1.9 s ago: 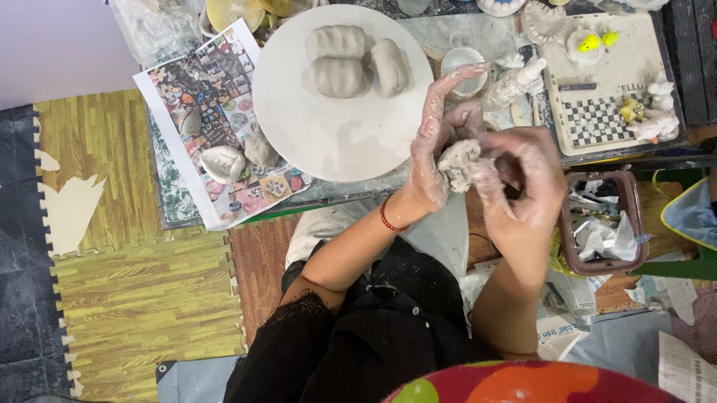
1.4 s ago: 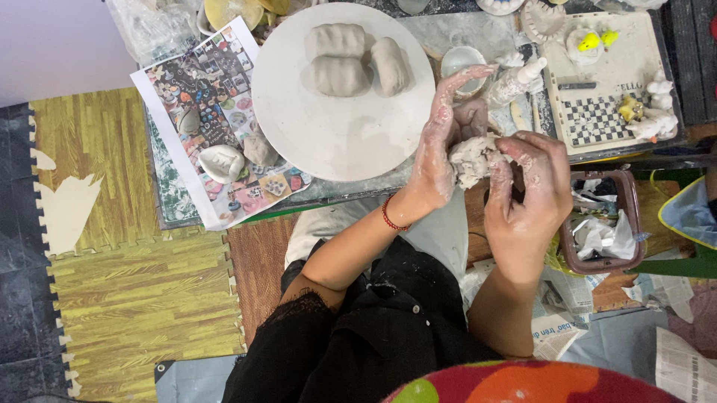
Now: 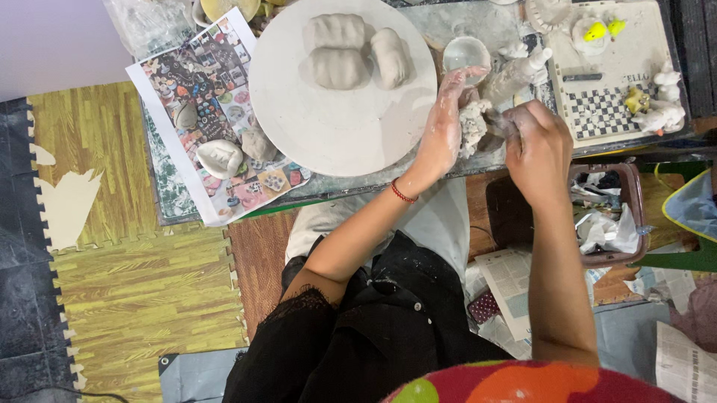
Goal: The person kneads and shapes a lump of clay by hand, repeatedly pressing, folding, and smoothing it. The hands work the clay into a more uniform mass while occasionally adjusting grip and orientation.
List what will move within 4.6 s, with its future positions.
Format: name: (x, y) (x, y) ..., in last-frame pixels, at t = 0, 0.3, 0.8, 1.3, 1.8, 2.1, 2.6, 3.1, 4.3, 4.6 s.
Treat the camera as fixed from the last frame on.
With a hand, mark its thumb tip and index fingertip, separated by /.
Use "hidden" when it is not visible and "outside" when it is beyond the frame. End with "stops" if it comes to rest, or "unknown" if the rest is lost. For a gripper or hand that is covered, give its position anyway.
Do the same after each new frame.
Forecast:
rough lump of grey clay: (472, 125) (463, 118) (463, 119) (461, 119) (460, 118) (459, 119) stops
left hand: (457, 85)/(483, 77) (453, 90)/(468, 71) (457, 94)/(470, 72) (443, 78)/(477, 75) (444, 76)/(479, 73) (444, 76)/(481, 76) (435, 68)/(471, 92) (443, 76)/(472, 80) stops
right hand: (511, 128)/(510, 123) (497, 136)/(501, 126) (500, 134)/(500, 124) (489, 141)/(489, 126) (504, 135)/(493, 117) (489, 135)/(491, 128) (493, 137)/(487, 120) (495, 134)/(494, 115) (512, 120)/(501, 120) (508, 122)/(492, 127)

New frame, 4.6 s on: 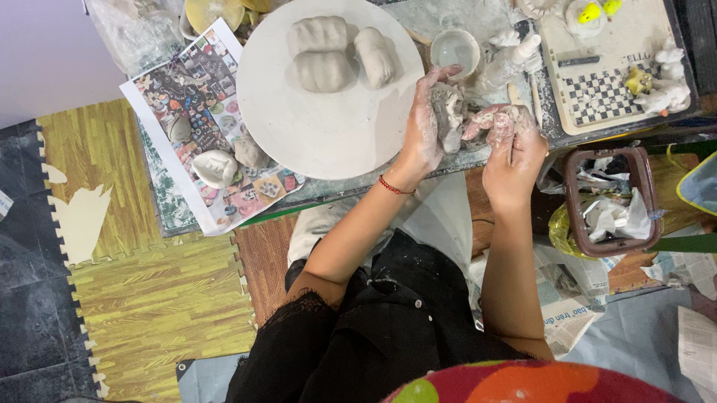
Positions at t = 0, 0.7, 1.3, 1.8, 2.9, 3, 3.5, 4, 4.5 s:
rough lump of grey clay: (451, 116) (479, 102) (478, 117) (446, 130) (492, 110) (488, 108) (483, 121) (470, 112) (473, 135)
left hand: (432, 72)/(460, 69) (448, 71)/(489, 73) (458, 97)/(484, 105) (412, 74)/(421, 114) (475, 106)/(505, 69) (467, 92)/(504, 77) (460, 80)/(498, 89) (436, 73)/(473, 73) (455, 98)/(510, 87)
right hand: (501, 113)/(485, 119) (462, 111)/(529, 51) (467, 130)/(515, 69) (508, 141)/(520, 84) (526, 90)/(504, 94) (520, 94)/(497, 92) (528, 110)/(486, 94) (482, 146)/(496, 111) (484, 145)/(501, 128)

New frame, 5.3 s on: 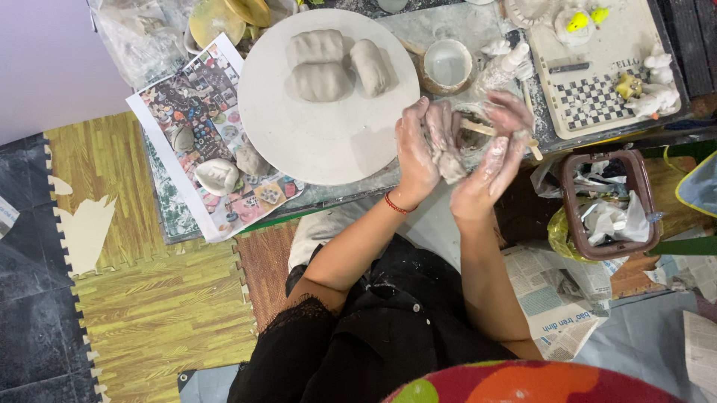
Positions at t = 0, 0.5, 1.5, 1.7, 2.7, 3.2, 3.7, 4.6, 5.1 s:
rough lump of grey clay: (446, 154) (456, 146) (508, 127) (490, 125) (489, 141) (503, 143) (506, 147) (500, 137) (505, 140)
left hand: (445, 118)/(430, 108) (442, 133)/(430, 57) (468, 115)/(474, 71) (458, 110)/(472, 102) (462, 139)/(469, 96) (492, 160)/(498, 119) (488, 155)/(497, 130) (493, 158)/(500, 124) (490, 155)/(507, 131)
right hand: (499, 141)/(490, 110) (482, 131)/(454, 103) (564, 125)/(569, 95) (546, 141)/(548, 81) (503, 114)/(509, 116) (544, 124)/(555, 111) (542, 127)/(563, 118) (547, 121)/(572, 112) (546, 137)/(572, 125)

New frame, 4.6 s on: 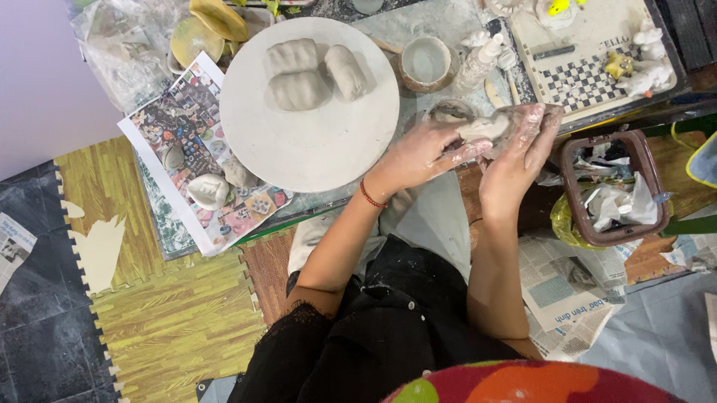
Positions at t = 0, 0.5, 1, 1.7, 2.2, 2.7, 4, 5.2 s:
left hand: (481, 153)/(487, 117) (476, 150)/(494, 124) (466, 149)/(476, 121) (459, 153)/(472, 129) (465, 151)/(469, 122) (465, 150)/(468, 119) (456, 143)/(473, 113) (452, 98)/(477, 103)
right hand: (534, 111)/(563, 100) (534, 128)/(564, 113) (520, 128)/(527, 109) (521, 127)/(534, 106) (526, 123)/(552, 109) (524, 124)/(532, 106) (534, 124)/(558, 108) (526, 126)/(540, 108)

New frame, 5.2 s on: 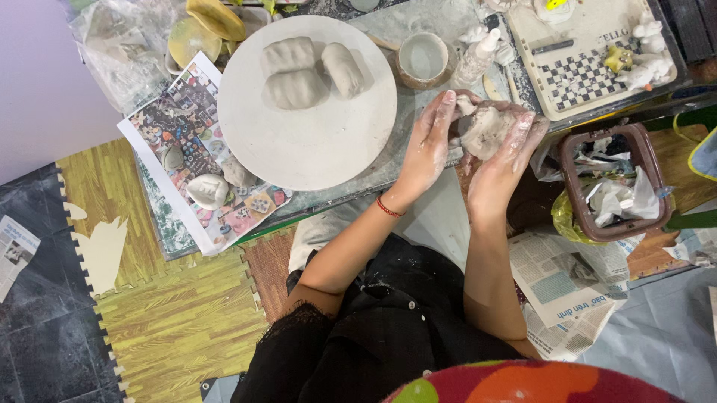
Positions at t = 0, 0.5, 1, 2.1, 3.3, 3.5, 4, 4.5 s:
rough lump of grey clay: (485, 131) (494, 134) (503, 133) (485, 132) (473, 132) stops
left hand: (449, 96)/(475, 101) (462, 104)/(482, 106) (475, 115)/(490, 90) (495, 125)/(506, 88) (477, 147)/(458, 101) (468, 141)/(466, 111) (466, 154)/(447, 119) (464, 141)/(469, 113)
right hand: (525, 123)/(539, 105) (537, 130)/(538, 108) (550, 126)/(529, 109) (518, 119)/(496, 78) (505, 105)/(483, 105) (500, 111)/(497, 77) (516, 114)/(500, 103) (512, 118)/(530, 101)

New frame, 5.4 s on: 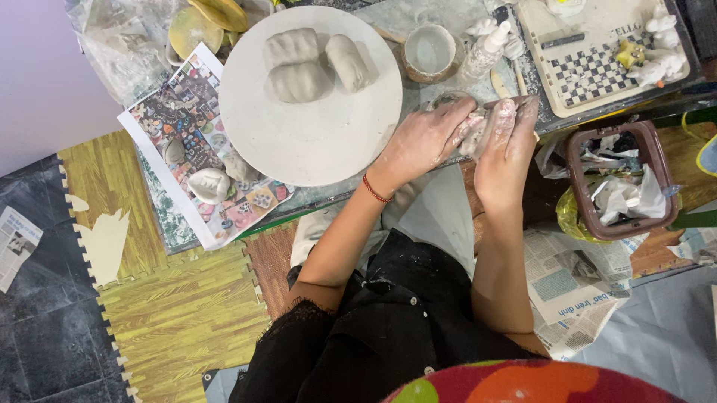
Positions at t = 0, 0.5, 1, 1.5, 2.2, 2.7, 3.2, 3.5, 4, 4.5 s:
rough lump of grey clay: (475, 134) (497, 132) (494, 135) (485, 126) (489, 124) (489, 121) (491, 123) (491, 123) (516, 126) (513, 131)
left hand: (463, 129)/(469, 99) (444, 117)/(444, 97) (458, 118)/(456, 104) (463, 123)/(471, 103) (468, 131)/(478, 112) (478, 126)/(485, 92) (484, 118)/(495, 90) (494, 122)/(512, 92) (457, 122)/(473, 86) (475, 103)/(480, 82)
right hand: (506, 106)/(498, 106) (520, 106)/(530, 104) (519, 114)/(535, 104) (516, 104)/(490, 96) (504, 106)/(500, 95) (505, 109)/(509, 90) (498, 108)/(504, 99) (505, 103)/(502, 96) (518, 112)/(538, 103) (520, 114)/(530, 106)

